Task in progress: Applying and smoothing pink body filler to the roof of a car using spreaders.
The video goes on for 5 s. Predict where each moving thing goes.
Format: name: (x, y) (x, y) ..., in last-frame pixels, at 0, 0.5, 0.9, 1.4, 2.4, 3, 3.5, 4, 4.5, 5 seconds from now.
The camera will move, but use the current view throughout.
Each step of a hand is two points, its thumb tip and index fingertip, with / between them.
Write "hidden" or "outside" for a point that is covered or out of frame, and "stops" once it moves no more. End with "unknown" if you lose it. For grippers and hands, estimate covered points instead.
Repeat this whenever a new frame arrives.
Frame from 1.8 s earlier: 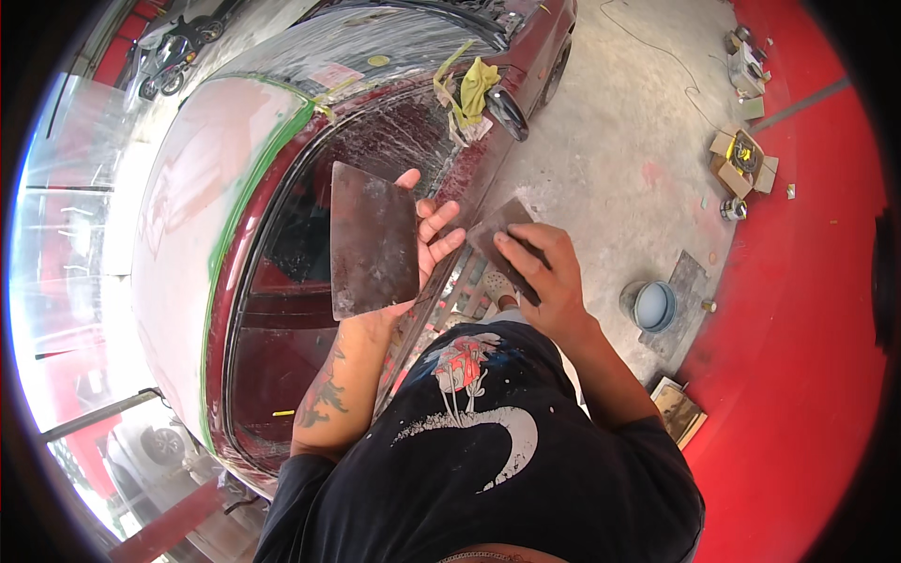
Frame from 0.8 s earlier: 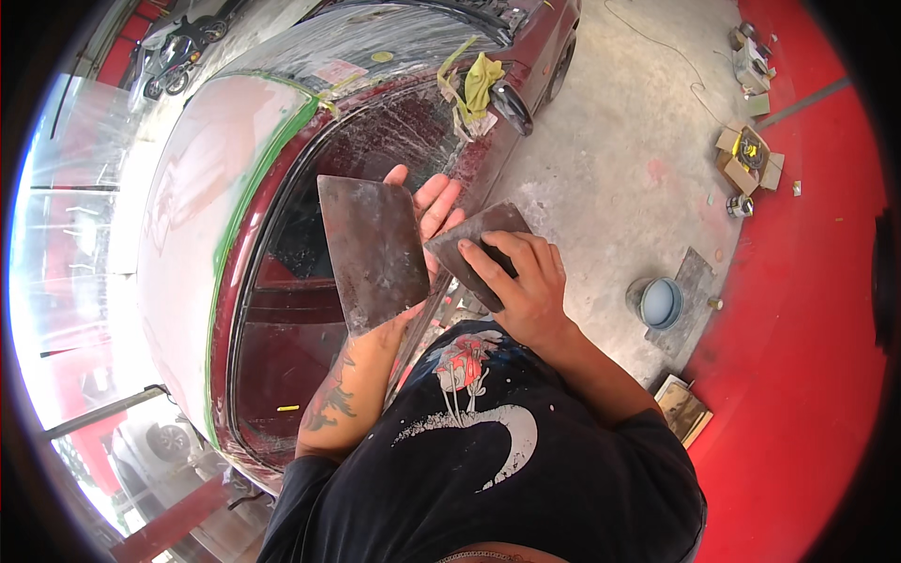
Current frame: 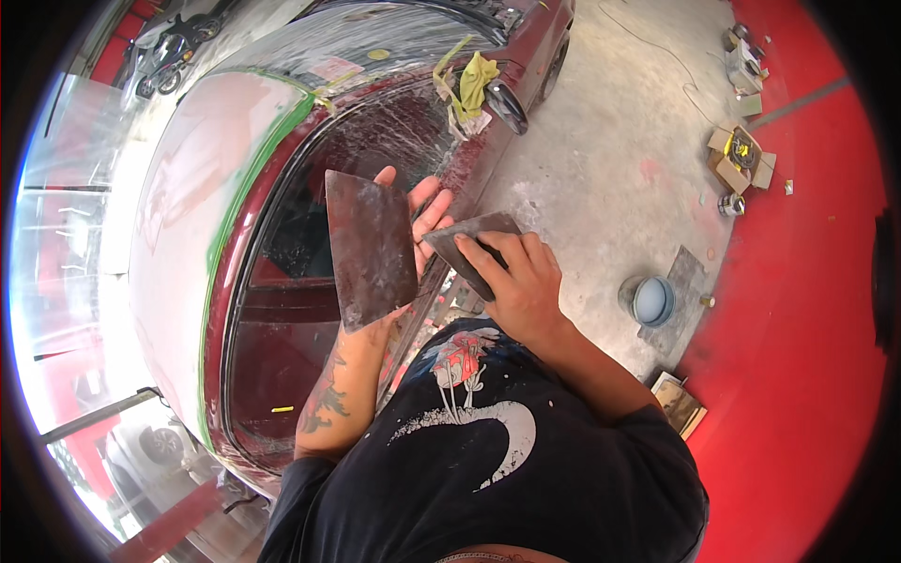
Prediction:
dark metal spreader: (370, 246) (372, 258) (490, 295) (428, 247) (458, 275) (421, 245) (436, 235) (412, 219) (508, 258) (368, 300)
dark metal spreader: (473, 251) (527, 217) (541, 218) (528, 229) (501, 237) (527, 184) (490, 224) (539, 225) (538, 225) (506, 243)
left hand: (360, 200)/(398, 172) (353, 216)/(394, 188) (481, 259)/(486, 251) (420, 208)/(427, 205) (454, 243)/(456, 239) (380, 216)/(394, 214) (430, 210)/(428, 204) (387, 215)/(393, 209) (486, 295)/(511, 243) (364, 316)/(361, 302)
right hand: (494, 279)/(466, 240) (534, 230)/(533, 206) (541, 195)/(507, 172) (524, 205)/(481, 190) (487, 211)/(454, 201) (536, 196)/(535, 178) (474, 252)/(475, 226) (549, 234)/(549, 224) (537, 257)/(533, 243) (513, 228)/(507, 221)

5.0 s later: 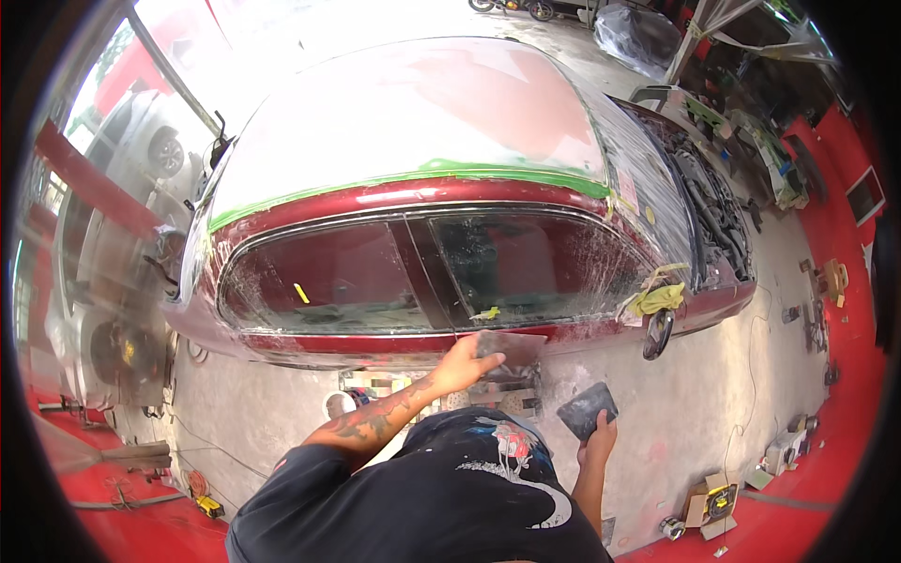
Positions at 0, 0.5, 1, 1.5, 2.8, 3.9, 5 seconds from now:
dark metal spreader: (512, 352) (385, 389) (393, 429) (394, 440) (419, 486) (479, 441) (428, 558)
dark metal spreader: (587, 411) (541, 216) (498, 158) (496, 150) (448, 173) (392, 310) (393, 389)
left hand: (501, 358)/(502, 345) (355, 391)/(368, 391) (371, 443)/(382, 445) (379, 460)/(387, 458) (378, 461)/(406, 464) (435, 395)/(455, 402) outside
right hand: (602, 409)/(602, 401) (552, 215)/(552, 213) (505, 151)/(512, 148) (504, 143)/(509, 139) (457, 156)/(458, 147) (410, 306)/(400, 296) (394, 381)/(393, 381)

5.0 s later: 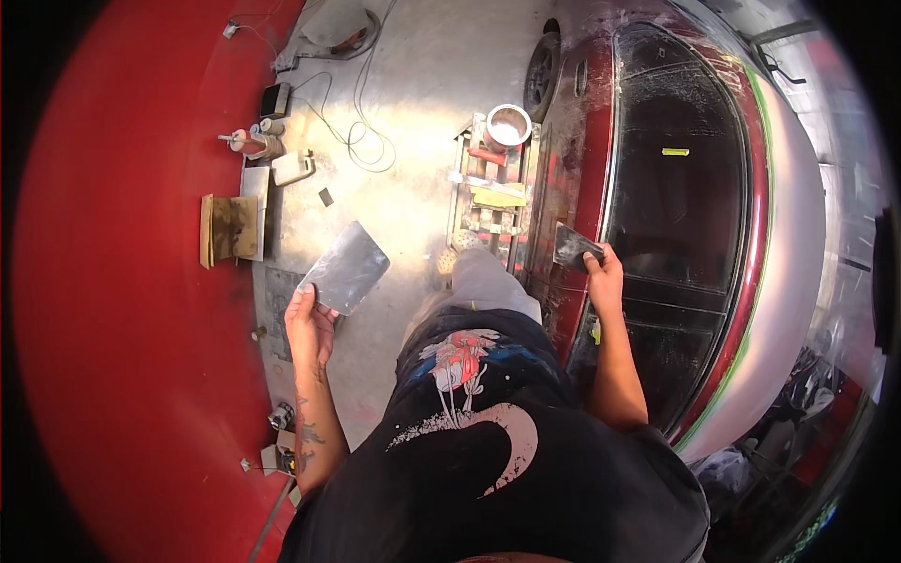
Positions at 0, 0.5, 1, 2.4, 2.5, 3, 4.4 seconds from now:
dark metal spreader: (345, 267) (262, 234) (223, 180) (390, 7) (411, 4) (434, 79) (460, 112)
dark metal spreader: (577, 248) (573, 249) (542, 171) (422, 181) (392, 196) (412, 187) (456, 156)
long narrow metal mixing blade: (489, 184) (489, 184) (489, 184) (489, 184) (489, 184) (489, 184) (503, 165)
left hand: (309, 283)/(318, 276) (219, 231)/(228, 232) (203, 172)/(204, 168) outside/(405, 0) outside (461, 82)/(465, 90) (486, 117)/(485, 117)
right hand: (588, 253)/(586, 250) (591, 249)/(600, 237) (502, 182)/(510, 166) (427, 181)/(430, 186) (392, 201)/(396, 205) (435, 192)/(435, 197) (479, 158)/(476, 164)

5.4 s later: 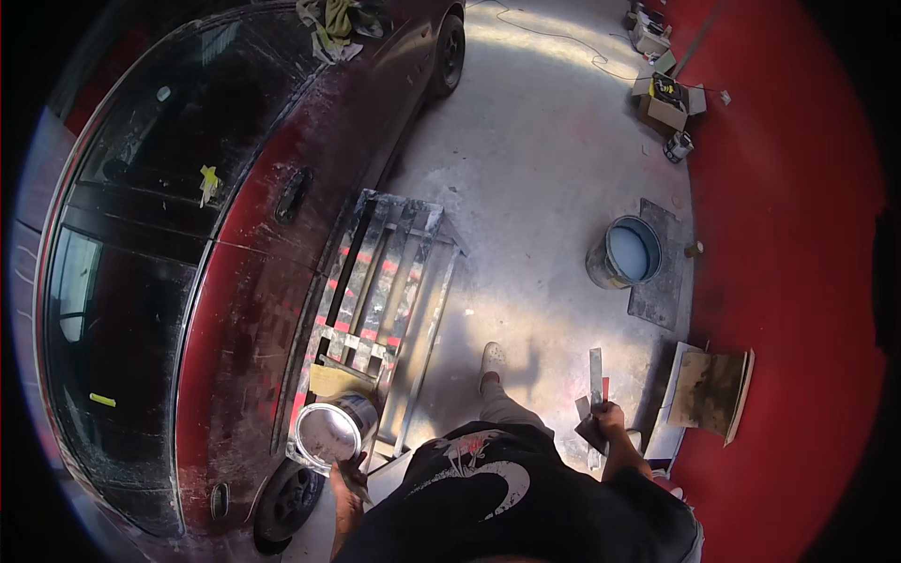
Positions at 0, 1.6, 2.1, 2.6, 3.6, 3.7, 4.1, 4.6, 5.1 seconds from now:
dark metal spreader: (356, 483) (503, 64) (499, 19) outside outside outside outside outside hidden
dark metal spreader: (593, 429) (625, 84) (607, 63) (593, 49) (516, 4) (510, 1) outside outside outside
open blue can of body filler: (335, 429) (499, 45) (495, 7) outside outside outside outside outside outside
long narrow metal mixing blade: (595, 383) (619, 52) (601, 39) (587, 31) outside outside outside outside outside
red hardener tube: (605, 390) (624, 52) (605, 39) (591, 31) outside outside outside outside outside
left hand: (336, 455)/(345, 455) (496, 53)/(498, 57) (493, 13)/(494, 15) outside outside outside outside outside outside
right hand: (590, 409)/(596, 409) (621, 73)/(625, 76) (621, 119)/(625, 122) (588, 45)/(589, 47) (525, 13)/(532, 16) outside/(511, 1) outside outside outside

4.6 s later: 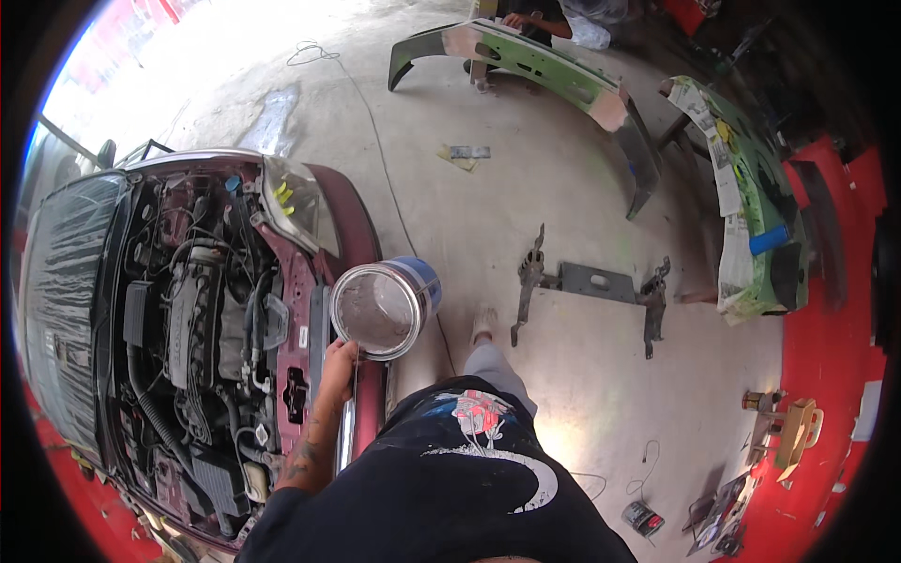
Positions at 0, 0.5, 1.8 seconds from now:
dark metal spreader: (352, 383) hidden (279, 79)
dark metal spreader: (600, 348) (577, 168) (413, 24)
open blue can of body filler: (386, 305) (365, 190) (285, 64)
long narrow metal mixing blade: (623, 286) (574, 120) (407, 12)
red hardener tube: (563, 343) (582, 126) (413, 14)
left hand: (358, 345)/(357, 342) (345, 223)/(345, 224) (275, 73)/(277, 73)
right hand: (532, 476)/(532, 479) (571, 143)/(580, 146) (407, 17)/(414, 20)

